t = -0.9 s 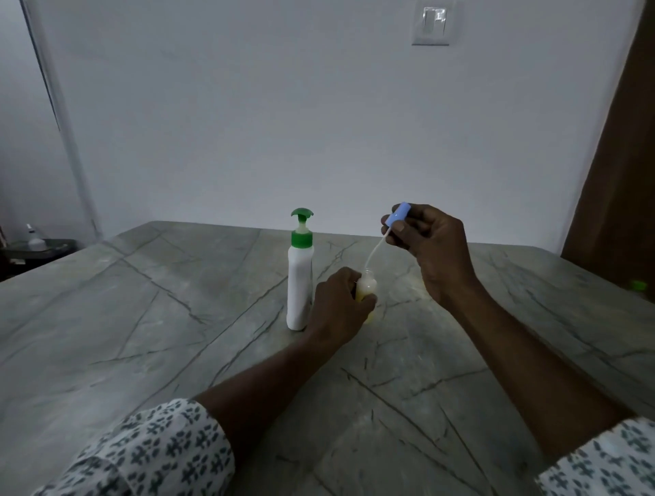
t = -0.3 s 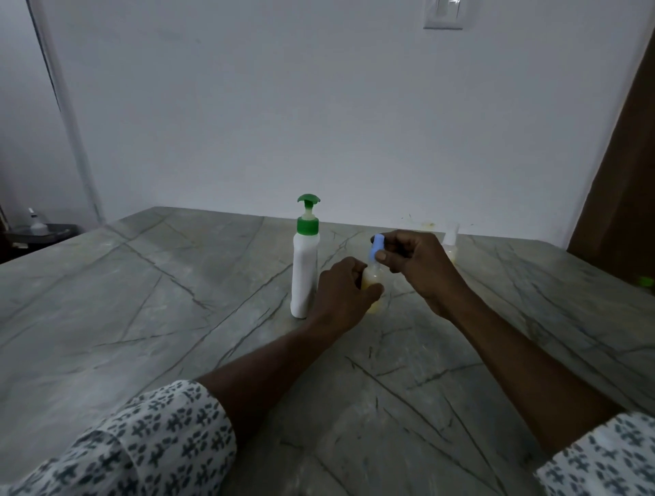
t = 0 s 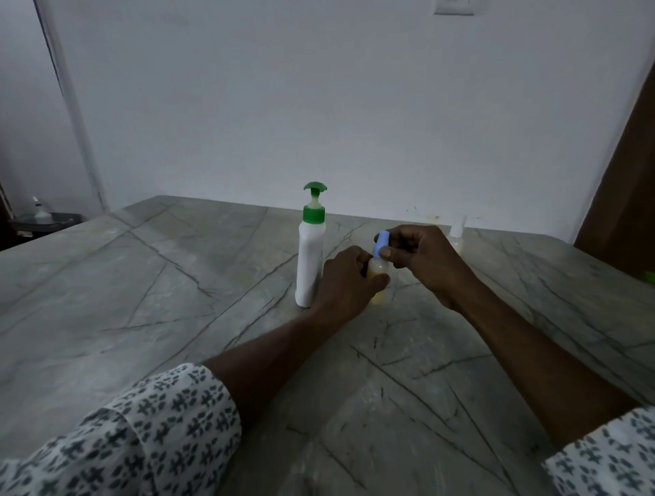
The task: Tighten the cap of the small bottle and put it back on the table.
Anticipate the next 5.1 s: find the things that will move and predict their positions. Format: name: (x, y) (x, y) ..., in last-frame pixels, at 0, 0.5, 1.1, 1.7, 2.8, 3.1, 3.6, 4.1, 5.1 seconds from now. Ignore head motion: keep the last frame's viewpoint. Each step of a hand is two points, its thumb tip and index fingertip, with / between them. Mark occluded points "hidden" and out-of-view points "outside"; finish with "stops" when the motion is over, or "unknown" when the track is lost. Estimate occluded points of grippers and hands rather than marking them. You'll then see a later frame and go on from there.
small clear bottle of yellow liquid: (379, 278) (380, 282) (379, 282) (378, 282) (381, 281) (380, 282) (381, 282) (381, 281) (402, 253)
blue spray cap with tube: (382, 244) (383, 243) (384, 245) (380, 247) (383, 247) (382, 245) (382, 247) (383, 246) (410, 225)
left hand: (389, 276)/(373, 265) (392, 274)/(371, 268) (393, 276)/(369, 269) (392, 276)/(369, 268) (392, 276)/(369, 268) (392, 277)/(370, 270) (393, 278)/(369, 270) (391, 276)/(371, 271) (384, 284)/(371, 238)
right hand: (382, 249)/(378, 236) (367, 248)/(393, 257) (370, 251)/(392, 259) (386, 260)/(382, 257) (385, 250)/(378, 239) (374, 249)/(382, 251) (382, 255)/(378, 243) (379, 255)/(382, 252) (397, 237)/(413, 239)

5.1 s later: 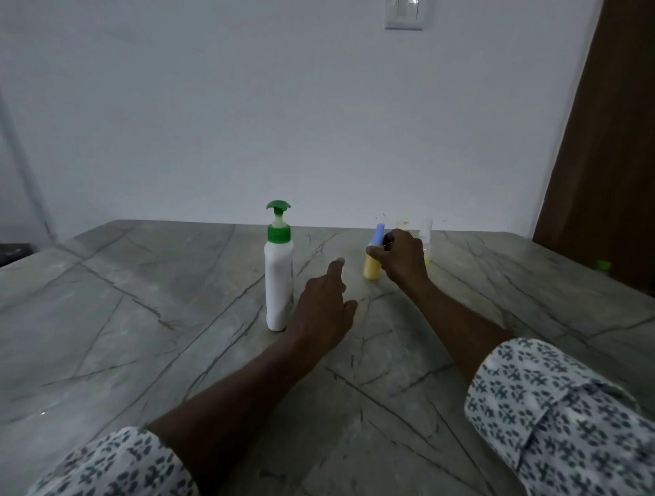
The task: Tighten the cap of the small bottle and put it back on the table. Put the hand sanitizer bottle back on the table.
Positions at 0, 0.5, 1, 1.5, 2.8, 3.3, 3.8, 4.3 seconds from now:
white Dettol bottle with green pump: (278, 276) (278, 276) (278, 276) (278, 276) (291, 268) (306, 234) (301, 242) (300, 242)
left hand: (357, 298)/(340, 252) (361, 298)/(345, 254) (336, 238)/(341, 242) (312, 268)/(252, 255) (287, 297)/(284, 262) (259, 290)/(241, 251) (264, 292)/(249, 254) (263, 290)/(251, 254)
right hand: (367, 247)/(383, 248) (359, 258)/(378, 245) (367, 230)/(363, 248) (299, 210)/(308, 206) (291, 288)/(297, 256) (306, 250)/(313, 229) (300, 258)/(307, 238) (300, 263)/(308, 239)

